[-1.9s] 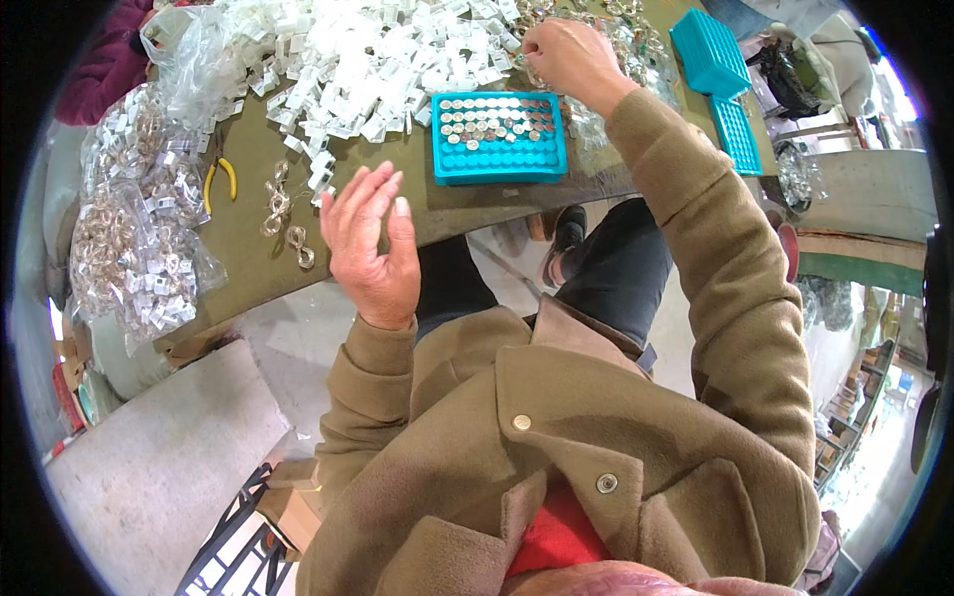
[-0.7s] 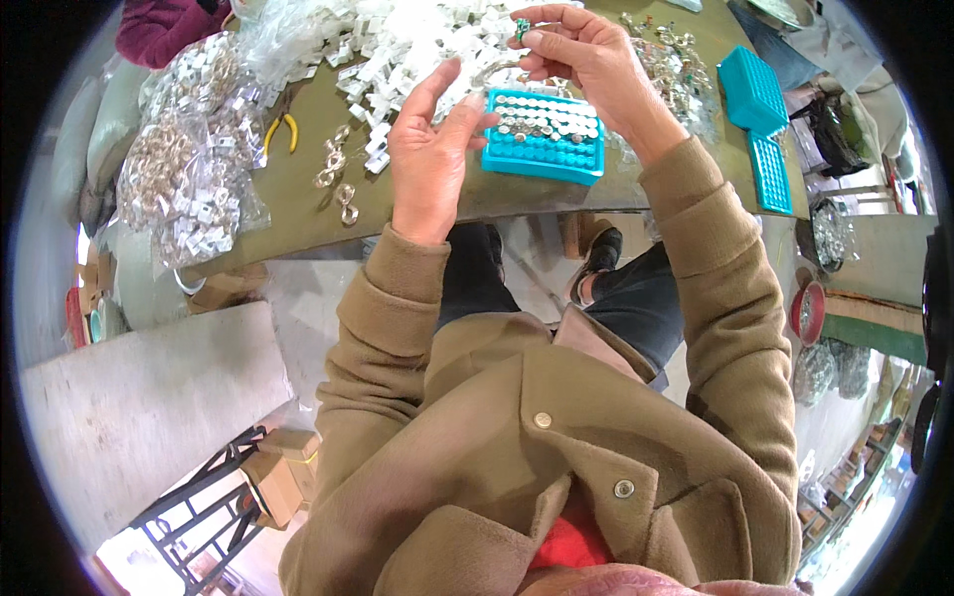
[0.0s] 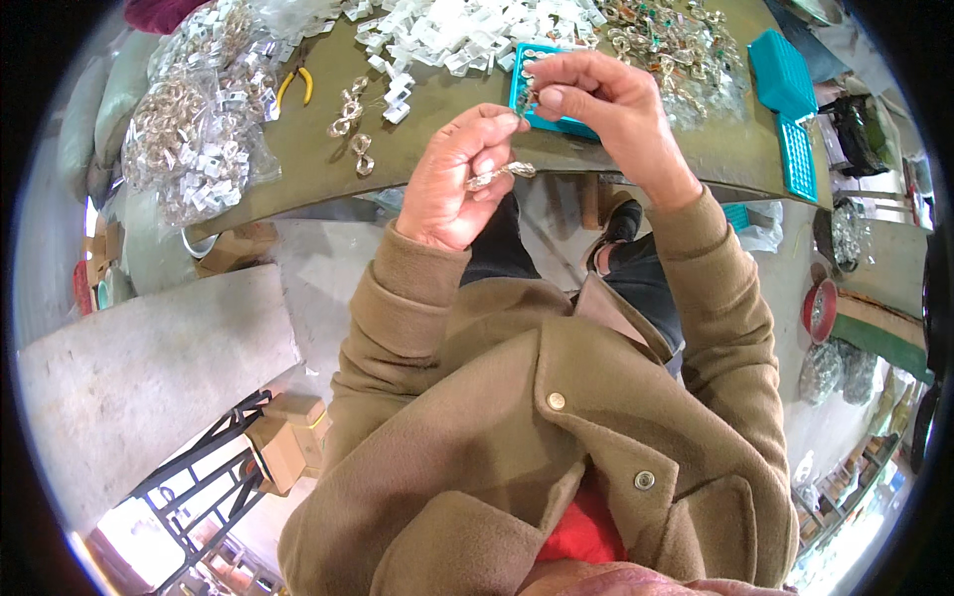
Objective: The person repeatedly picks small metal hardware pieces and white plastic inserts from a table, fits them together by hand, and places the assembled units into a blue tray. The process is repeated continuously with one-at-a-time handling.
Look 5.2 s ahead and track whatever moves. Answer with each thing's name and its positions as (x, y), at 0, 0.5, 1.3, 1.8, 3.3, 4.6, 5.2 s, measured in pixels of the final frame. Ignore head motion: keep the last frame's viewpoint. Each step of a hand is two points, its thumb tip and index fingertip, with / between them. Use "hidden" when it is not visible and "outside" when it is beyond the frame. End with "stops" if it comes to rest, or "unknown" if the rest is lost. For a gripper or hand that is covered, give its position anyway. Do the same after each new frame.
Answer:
coiled LED wire with green circuit board: (514, 149) (548, 147) (575, 134) (574, 151) (549, 197) (535, 165) (545, 183)
white hinged plastic battery case: hidden hidden hidden (454, 57) (528, 117) (516, 114) (525, 118)
left hand: (504, 116)/(512, 117) (545, 143)/(541, 142) (560, 146)/(558, 144) (461, 62)/(458, 47) (522, 139)/(522, 106) (506, 135)/(510, 108) (506, 135)/(514, 105)
right hand: (549, 92)/(534, 75) (558, 127)/(558, 123) (590, 123)/(593, 121) (588, 134)/(594, 128) (550, 144)/(543, 148) (537, 141)/(529, 116) (536, 143)/(539, 127)

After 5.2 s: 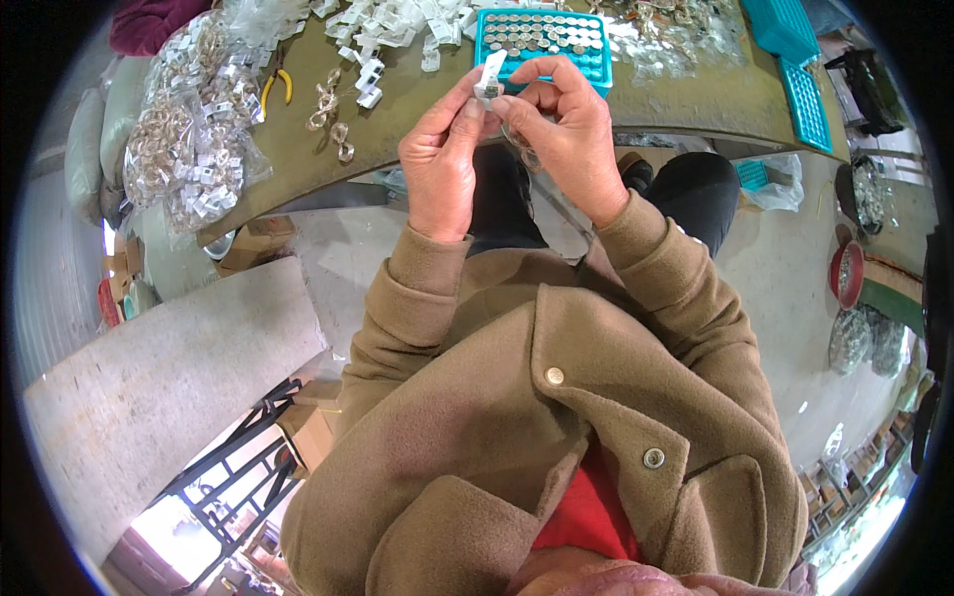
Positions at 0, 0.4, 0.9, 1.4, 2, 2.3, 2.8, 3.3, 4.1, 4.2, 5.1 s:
coiled LED wire with green circuit board: (519, 146) (521, 150) (545, 125) (511, 126) (522, 129) (513, 122) (513, 142) (508, 147) (519, 152) (514, 148) (521, 157)
white hinged plastic battery case: (489, 83) (486, 86) (471, 100) (471, 83) (484, 97) (471, 93) (481, 93) (492, 103) (491, 97) (487, 93) (501, 97)
left hand: (472, 103)/(477, 72) (473, 107)/(479, 88) (464, 105)/(481, 95) (464, 94)/(478, 86) (485, 109)/(495, 101) (473, 101)/(489, 90) (479, 113)/(495, 99) (485, 123)/(498, 103) (452, 97)/(499, 101) (462, 105)/(496, 99) (496, 117)/(510, 98)
right hand: (502, 106)/(504, 90) (496, 109)/(496, 108) (512, 115)/(514, 105) (531, 44)/(530, 41) (520, 46)/(518, 38) (521, 48)/(517, 39) (485, 108)/(494, 93) (504, 114)/(502, 107) (558, 50)/(561, 43) (557, 52)/(559, 42) (514, 94)/(508, 76)

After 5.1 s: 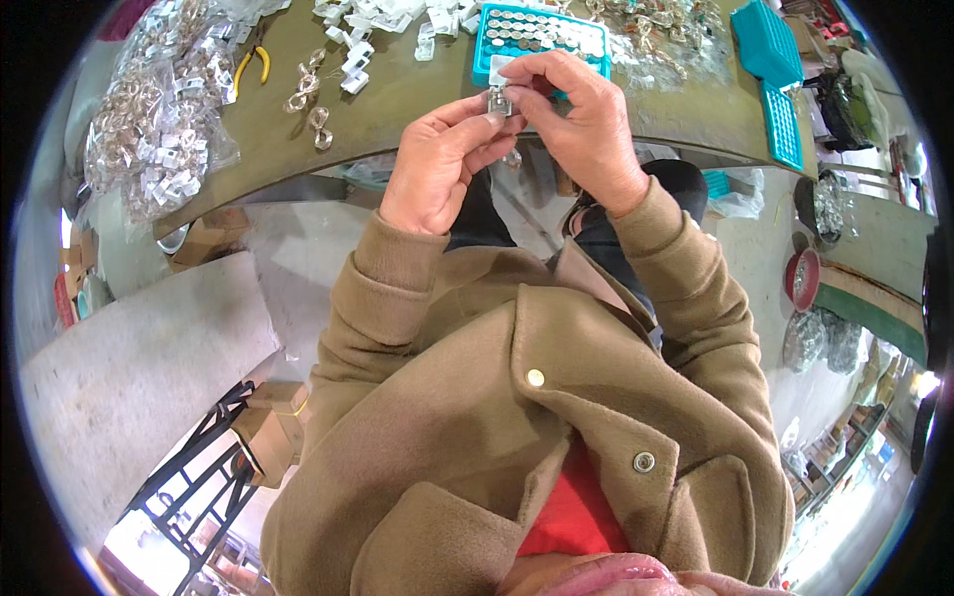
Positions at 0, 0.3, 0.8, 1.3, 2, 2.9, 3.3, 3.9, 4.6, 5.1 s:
coiled LED wire with green circuit board: (511, 156) (513, 157) (521, 164) (529, 172) (531, 169) (582, 191) (546, 199) (540, 182) (526, 189) (511, 171)
white hinged plastic battery case: (499, 94) (501, 100) (509, 97) (518, 110) (509, 116) (581, 158) (574, 150) (551, 130) (538, 125) (526, 119)
left hand: (491, 114)/(504, 96) (494, 118)/(507, 100) (498, 124)/(505, 97) (486, 117)/(511, 105) (483, 112)/(501, 117) (577, 161)/(589, 161) (564, 145)/(580, 152) (531, 123)/(551, 129) (515, 122)/(542, 121) (512, 115)/(532, 122)
right hand: (516, 92)/(513, 73) (521, 110)/(513, 99) (515, 92)/(520, 70) (519, 96)/(498, 108) (513, 142)/(494, 96) (638, 144)/(653, 119) (643, 137)/(644, 129) (589, 120)/(584, 114) (560, 119)/(550, 108) (551, 118)/(542, 108)

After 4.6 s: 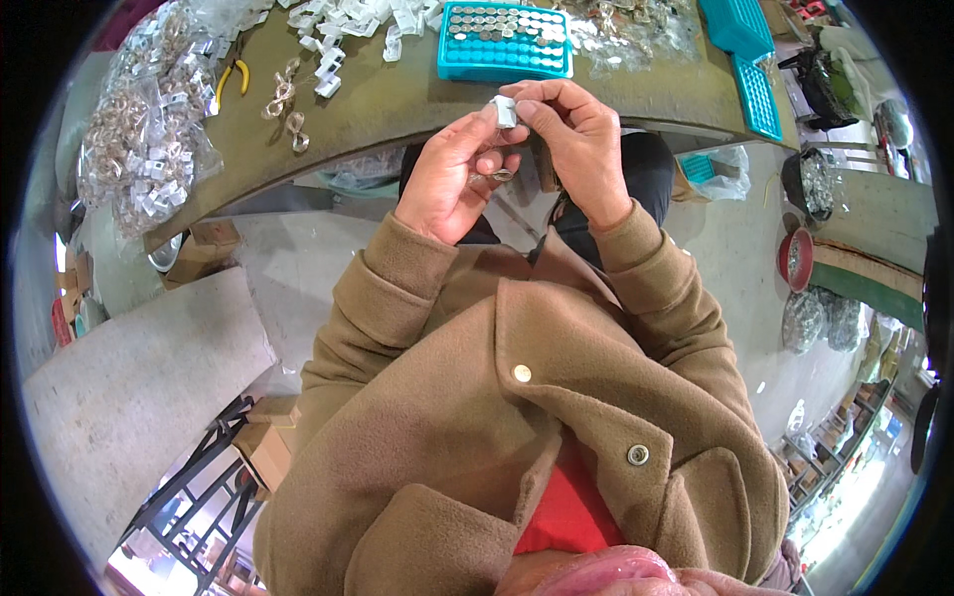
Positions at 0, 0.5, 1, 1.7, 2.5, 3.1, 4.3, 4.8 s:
coiled LED wire with green circuit board: (496, 174) (480, 160) (384, 107) (284, 66) (273, 109) stops
white hinged plastic battery case: (504, 112) (492, 106) (485, 101) (306, 77) stops
coiled LED wire with green circuit board: hidden hidden hidden outside (445, 81) (457, 119) (484, 117) (480, 134)
white hinged plastic battery case: hidden hidden hidden hidden hidden hidden (381, 58) (459, 78)
left hand: (480, 110)/(508, 108) (478, 104)/(498, 110) (485, 102)/(492, 108) (301, 81)/(290, 67) (431, 32)/(448, 34) (454, 74)/(460, 72) (393, 53)/(373, 50) (448, 106)/(453, 82)
right hand: (524, 103)/(514, 93) (516, 103)/(506, 95) (507, 95)/(503, 92) outside (468, 18)/(451, 19) (507, 56)/(506, 45) (483, 106)/(489, 105) (474, 86)/(473, 88)

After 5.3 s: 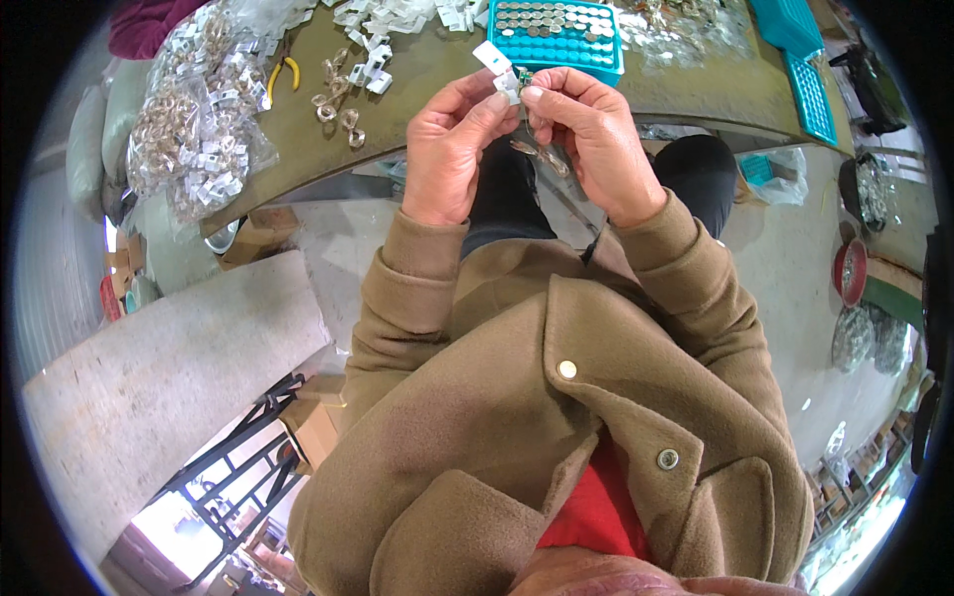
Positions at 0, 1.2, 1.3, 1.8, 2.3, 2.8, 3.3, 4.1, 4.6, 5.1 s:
coiled LED wire with green circuit board: (537, 148) (552, 132) (553, 134) (546, 126) (565, 118) (527, 128) (540, 126) (516, 132) stops
white hinged plastic battery case: (501, 74) (517, 66) (521, 67) (494, 84) (491, 86) (500, 82) (501, 81) (498, 76) (489, 76) (485, 83)
left hand: (493, 98)/(496, 73) (507, 91)/(510, 66) (512, 94)/(512, 67) (486, 90)/(502, 87) (468, 90)/(487, 84) (493, 97)/(504, 91) (493, 96)/(507, 89) (494, 98)/(501, 82) (478, 88)/(488, 83) (463, 90)/(481, 88)
right hand: (534, 90)/(532, 94) (530, 90)/(530, 92) (531, 90)/(532, 94) (537, 104)/(531, 81) (529, 107)/(538, 94) (556, 28)/(555, 24) (545, 33)/(541, 23) (511, 87)/(512, 82) (523, 25)/(514, 20) (514, 30)/(502, 22)

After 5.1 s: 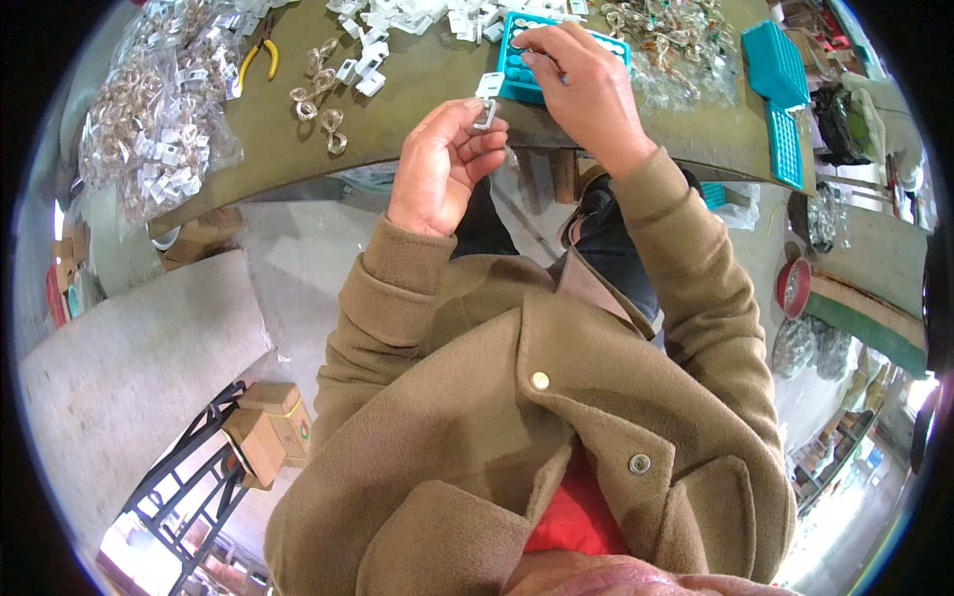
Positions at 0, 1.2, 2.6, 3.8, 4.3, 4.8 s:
coiled LED wire with green circuit board: (508, 155) (522, 160) (547, 184) hidden (589, 225) (574, 225)
white hinged plastic battery case: (487, 101) (506, 110) (537, 109) (583, 183) (600, 171) (602, 168)
left hand: (463, 105)/(481, 105) (489, 112)/(507, 116) (525, 129)/(540, 117) (560, 166)/(574, 178) (597, 172)/(610, 174) (588, 154)/(608, 172)
right hand: (531, 52)/(520, 40) (532, 110)/(516, 100) (540, 110)/(533, 125) (588, 193)/(585, 168) (640, 144)/(659, 114) (649, 160)/(656, 150)

